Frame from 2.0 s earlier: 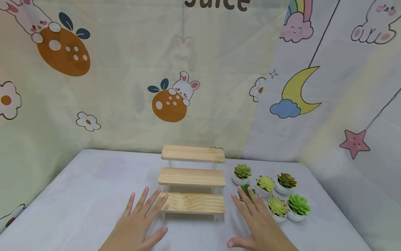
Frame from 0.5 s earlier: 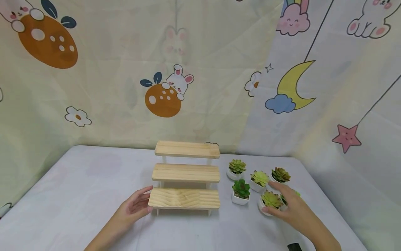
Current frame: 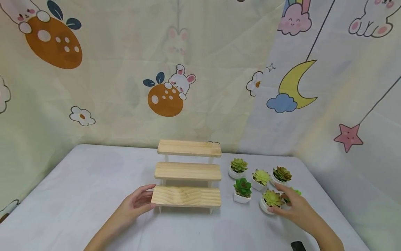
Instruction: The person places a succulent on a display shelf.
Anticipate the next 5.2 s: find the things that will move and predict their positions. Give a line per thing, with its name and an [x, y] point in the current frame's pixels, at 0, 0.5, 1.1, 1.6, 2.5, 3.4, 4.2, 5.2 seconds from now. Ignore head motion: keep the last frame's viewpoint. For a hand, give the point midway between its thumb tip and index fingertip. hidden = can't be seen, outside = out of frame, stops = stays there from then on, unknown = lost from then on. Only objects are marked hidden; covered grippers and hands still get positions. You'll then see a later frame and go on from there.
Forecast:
pale green succulent in round white pot: [271, 202] [271, 202] [267, 202] [265, 202] [264, 202] [259, 198] [228, 199] [183, 191]
right hand: [272, 197] [267, 198] [269, 198] [266, 204] [265, 205] [260, 200] [228, 201] [183, 195]

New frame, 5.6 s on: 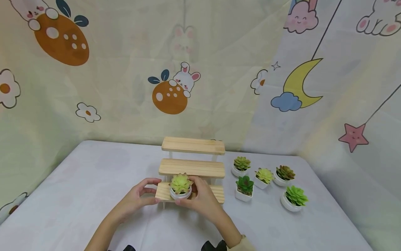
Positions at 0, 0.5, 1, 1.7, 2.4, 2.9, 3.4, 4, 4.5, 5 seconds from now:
right hand: [181, 191] [182, 190] [182, 190] [206, 184] [241, 174] [248, 178] [249, 188] [251, 191] [251, 192] [253, 187]

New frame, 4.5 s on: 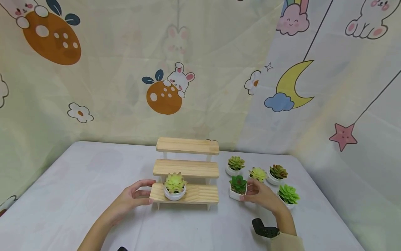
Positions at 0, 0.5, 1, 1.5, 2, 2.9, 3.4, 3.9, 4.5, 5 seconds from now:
dark green succulent in square white pot: [238, 188] [239, 183] [238, 177] [226, 179] [208, 185] [200, 186] stops
right hand: [245, 191] [247, 187] [244, 181] [234, 183] [214, 189] [206, 189] [206, 189] [206, 189] [217, 184] [238, 174]

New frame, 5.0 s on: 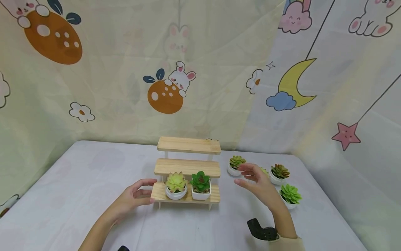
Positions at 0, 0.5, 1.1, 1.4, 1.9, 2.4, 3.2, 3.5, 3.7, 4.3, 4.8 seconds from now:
pale green succulent in square white pot: [264, 173] [264, 173] [264, 173] [264, 173] [259, 177] [259, 177] [259, 178] [258, 178] [258, 177] [258, 169] [254, 164]
right hand: [239, 174] [260, 168] [265, 170] [265, 171] [264, 175] [264, 178] [265, 181] [264, 180] [264, 180] [263, 172] [260, 165]

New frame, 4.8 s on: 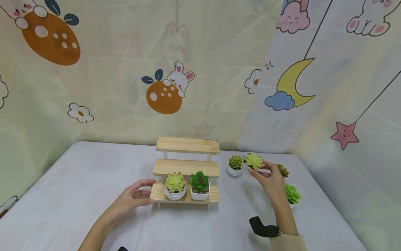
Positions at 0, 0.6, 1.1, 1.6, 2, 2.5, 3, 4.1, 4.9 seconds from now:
pale green succulent in square white pot: [253, 164] [235, 163] [221, 164] [215, 164] [207, 162] [195, 160] [184, 159] [178, 159] [178, 159]
right hand: [259, 165] [241, 164] [227, 166] [220, 165] [212, 162] [200, 160] [189, 160] [182, 160] [186, 160]

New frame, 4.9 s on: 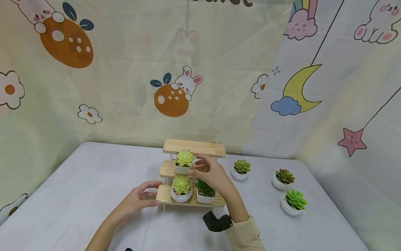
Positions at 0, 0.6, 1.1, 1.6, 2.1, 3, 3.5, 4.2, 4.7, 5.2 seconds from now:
olive green succulent in round white pot: [241, 169] [241, 169] [241, 169] [241, 169] [241, 169] [241, 167] [240, 168] [241, 169] [245, 165] [248, 158]
right hand: [193, 162] [219, 159] [236, 158] [248, 162] [250, 169] [245, 172] [242, 174] [242, 175] [246, 171] [248, 166]

